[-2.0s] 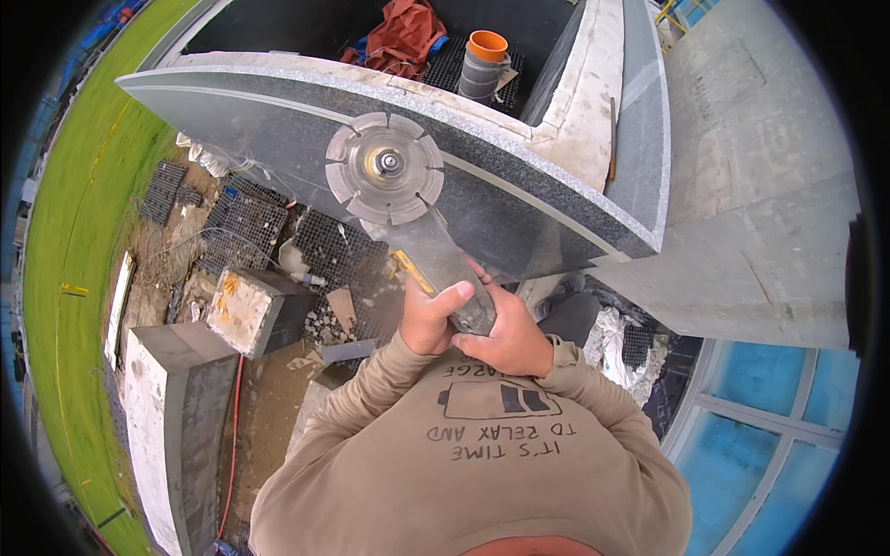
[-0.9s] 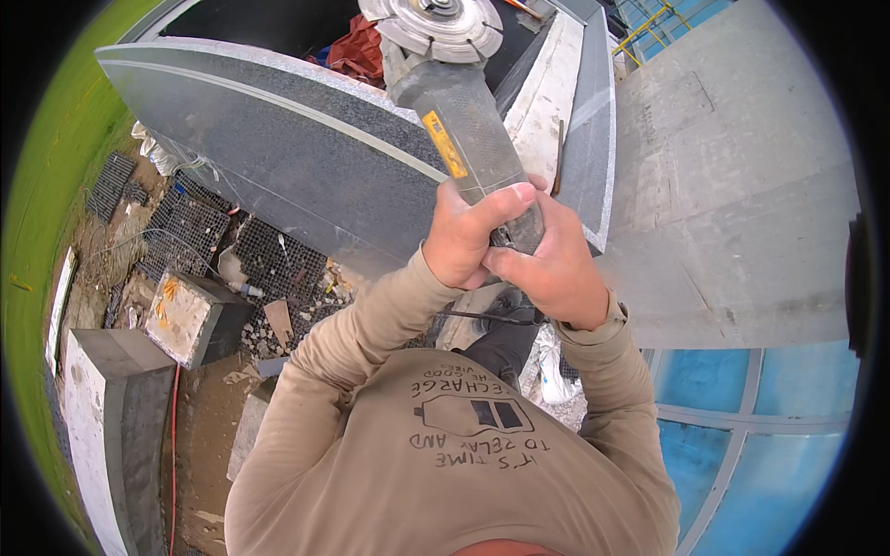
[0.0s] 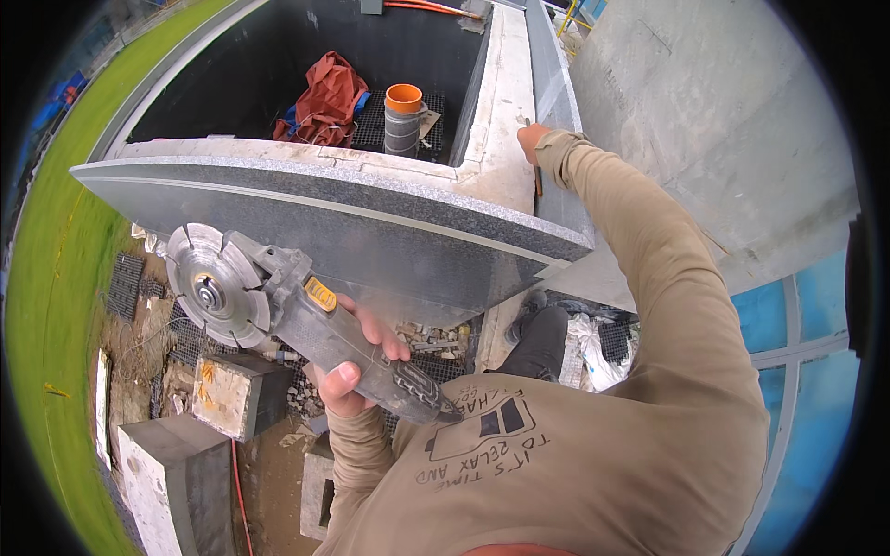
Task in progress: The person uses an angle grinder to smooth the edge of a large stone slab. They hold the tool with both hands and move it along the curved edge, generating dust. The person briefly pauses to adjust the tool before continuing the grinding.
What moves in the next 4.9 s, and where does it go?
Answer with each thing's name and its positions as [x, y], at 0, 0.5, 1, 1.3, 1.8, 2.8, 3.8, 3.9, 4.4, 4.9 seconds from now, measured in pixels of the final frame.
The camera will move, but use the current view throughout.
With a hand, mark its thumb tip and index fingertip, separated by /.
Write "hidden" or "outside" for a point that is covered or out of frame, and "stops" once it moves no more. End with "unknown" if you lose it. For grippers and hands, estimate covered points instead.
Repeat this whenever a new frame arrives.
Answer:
grey angle grinder: [309, 320] [296, 340] [316, 321] [311, 310] [303, 297] [328, 293] [359, 301] [360, 300] [353, 295] [351, 293]
short rusty rebar rod: [535, 158] [523, 150] [502, 90] [452, 160] [694, 225] [718, 283] [693, 335] [686, 340] [440, 240] [551, 172]
left hand: [350, 369]/[344, 297] [334, 383]/[333, 321] [339, 370]/[359, 319] [331, 349]/[344, 291] [306, 348]/[335, 285] [318, 352]/[361, 282] [338, 343]/[397, 302] [338, 343]/[398, 304] [336, 335]/[392, 299] [333, 338]/[388, 297]
right hand: [534, 152]/[531, 146] [513, 160]/[521, 144] [522, 123]/[506, 104] [480, 251]/[453, 223] [643, 242]/[603, 210] [676, 305]/[655, 276] [571, 323]/[538, 306] [559, 321]/[526, 306] [488, 291]/[477, 287] [568, 264]/[528, 262]

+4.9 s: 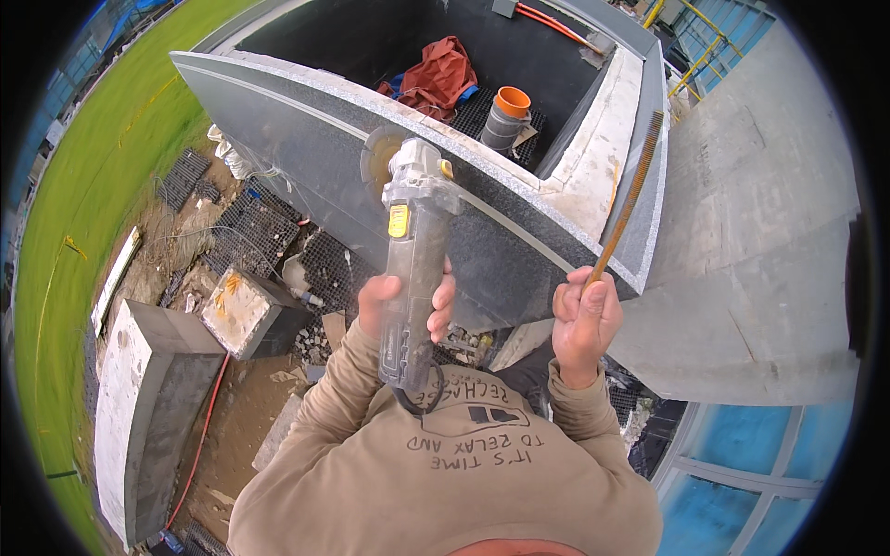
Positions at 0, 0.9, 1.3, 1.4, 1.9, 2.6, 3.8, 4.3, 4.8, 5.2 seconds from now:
grey angle grinder: [416, 246] [417, 244] [399, 237] [403, 241] [435, 251] [541, 272] [602, 364] [557, 336] [558, 336] [551, 330]
short rusty rebar rod: [627, 208] [741, 293] [630, 179] [618, 180] [575, 192] stops
left hand: [383, 279]/[446, 264] [390, 279]/[447, 260] [397, 280]/[427, 251] [404, 286]/[429, 252] [448, 306]/[461, 282] [527, 336]/[532, 272] [575, 374]/[578, 357] [556, 358]/[549, 365] [555, 363]/[545, 358] [553, 357]/[539, 352]
right hand: [616, 294]/[581, 281] [690, 314]/[663, 288] [638, 217]/[639, 219] [626, 210]/[627, 206] [595, 194]/[603, 173] [576, 291]/[572, 242] [570, 378]/[569, 365] [541, 364]/[532, 357] [540, 369]/[532, 356] [533, 363]/[524, 349]

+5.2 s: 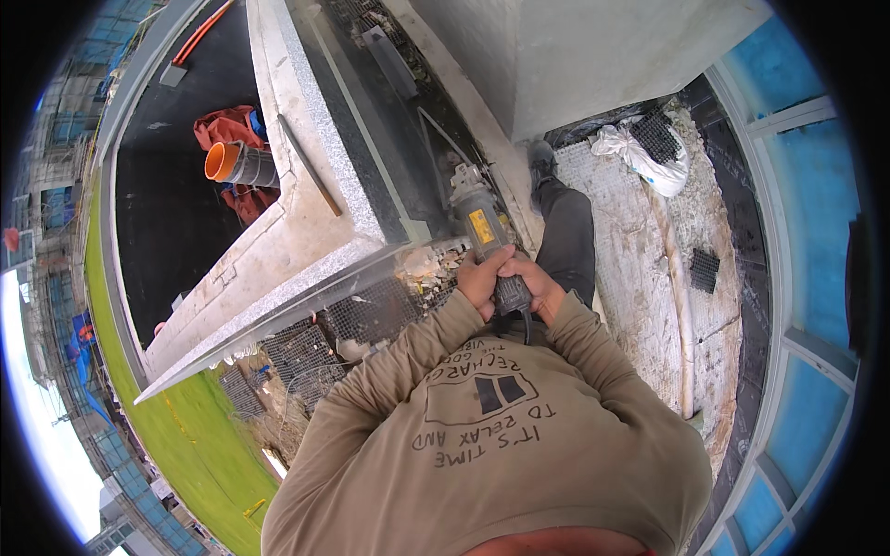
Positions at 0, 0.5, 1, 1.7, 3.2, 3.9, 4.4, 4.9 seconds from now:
grey angle grinder: [481, 222] [481, 222] [533, 190] [276, 331] [284, 354] [278, 351] [289, 353] [294, 351]
left hand: [507, 247]/[500, 246] [505, 246]/[501, 247] [558, 237]/[551, 219] [325, 353]/[317, 311] [297, 347]/[303, 329] [289, 347]/[298, 327] [299, 348]/[308, 330] [306, 345]/[316, 327]
right hand: [500, 269]/[483, 263] [500, 269]/[482, 263] [547, 259]/[526, 234] [360, 368]/[321, 338] [327, 373]/[315, 352] [321, 369]/[310, 349] [335, 372]/[322, 351] [342, 370]/[328, 348]

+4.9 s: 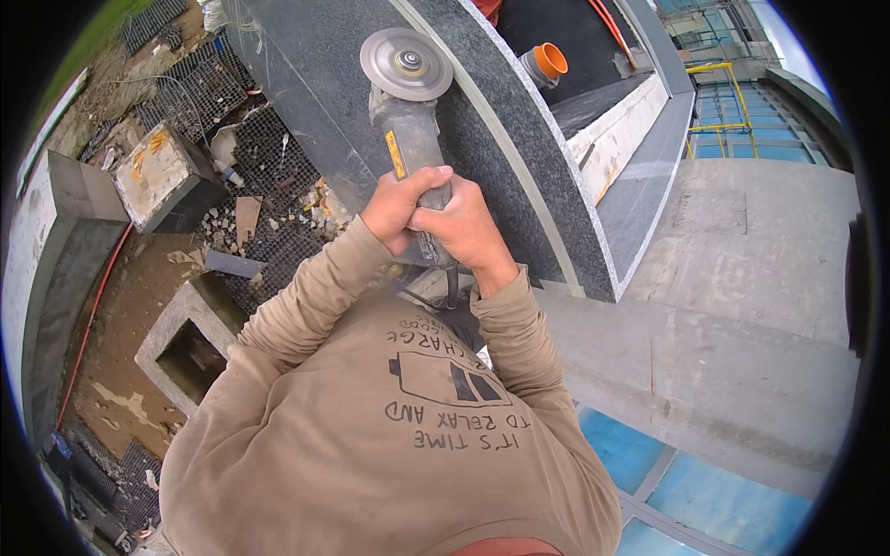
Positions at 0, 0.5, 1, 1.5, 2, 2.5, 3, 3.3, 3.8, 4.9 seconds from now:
grey angle grinder: [412, 142] [417, 150] [422, 158] [428, 167] [432, 177] [439, 188] [441, 195] [442, 201] [447, 216] [444, 211]
left hand: [443, 170]/[446, 174] [446, 180]/[450, 181] [452, 191]/[454, 190] [458, 201]/[460, 199] [463, 215]/[466, 213] [468, 225]/[470, 224] [469, 234]/[470, 230] [469, 242]/[471, 235] [471, 257]/[473, 248] [467, 253]/[469, 246]
right hand: [411, 214]/[413, 185] [417, 224]/[418, 194] [423, 233]/[423, 203] [429, 243]/[430, 214] [431, 255]/[433, 223] [436, 266]/[439, 234] [438, 272]/[441, 239] [439, 278]/[442, 246] [440, 292]/[447, 262] [435, 286]/[441, 258]

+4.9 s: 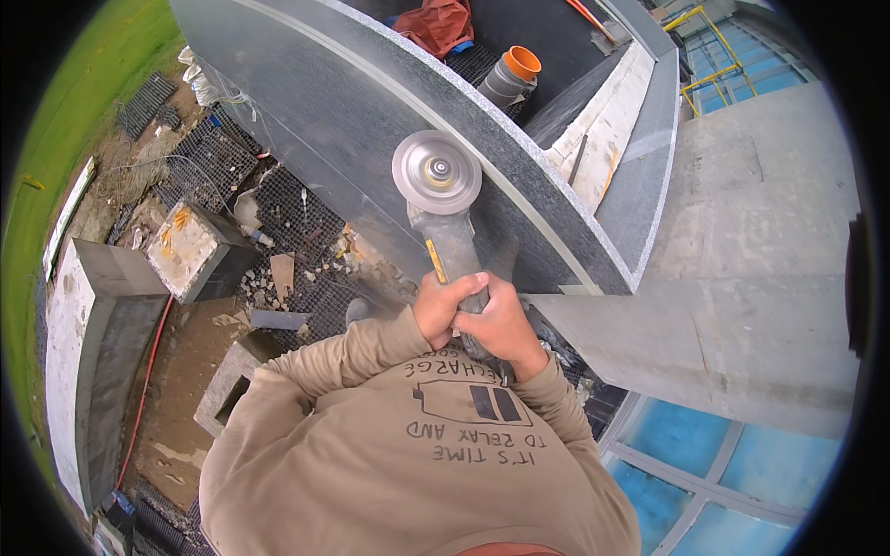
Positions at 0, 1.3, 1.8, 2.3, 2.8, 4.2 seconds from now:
grey angle grinder: [449, 242] [377, 160] [367, 146] [348, 126] [335, 104] [350, 124]
left hand: [478, 277]/[481, 268] [409, 183]/[417, 186] [396, 165]/[405, 168] [377, 138]/[388, 145] [365, 113]/[378, 121] [382, 131]/[394, 136]
right hand: [454, 314]/[456, 286] [389, 230]/[390, 208] [379, 211]/[377, 191] [357, 185]/[358, 169] [342, 158]/[351, 150] [358, 179]/[363, 167]

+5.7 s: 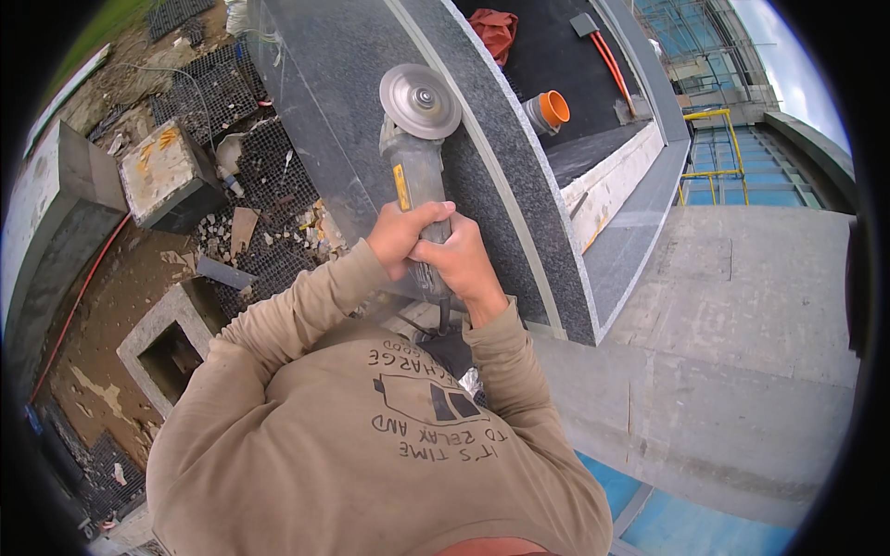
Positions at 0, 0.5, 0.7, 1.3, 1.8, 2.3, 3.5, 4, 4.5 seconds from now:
grey angle grinder: [419, 172] [428, 187] [428, 189] [408, 133] [401, 116] [395, 92] [398, 106] [405, 132] [408, 139]
left hand: [446, 205]/[446, 208] [456, 223]/[456, 223] [457, 225]/[455, 224] [438, 162]/[439, 172] [430, 139]/[433, 150] [422, 110]/[426, 120] [425, 126]/[426, 137] [431, 158]/[433, 165] [434, 164]/[435, 170]
right hand: [412, 247]/[412, 218] [423, 264]/[424, 236] [426, 264]/[426, 236] [405, 203]/[405, 179] [396, 177]/[397, 161] [389, 153]/[395, 142] [396, 167]/[395, 155] [403, 203]/[401, 182] [405, 206]/[405, 184]

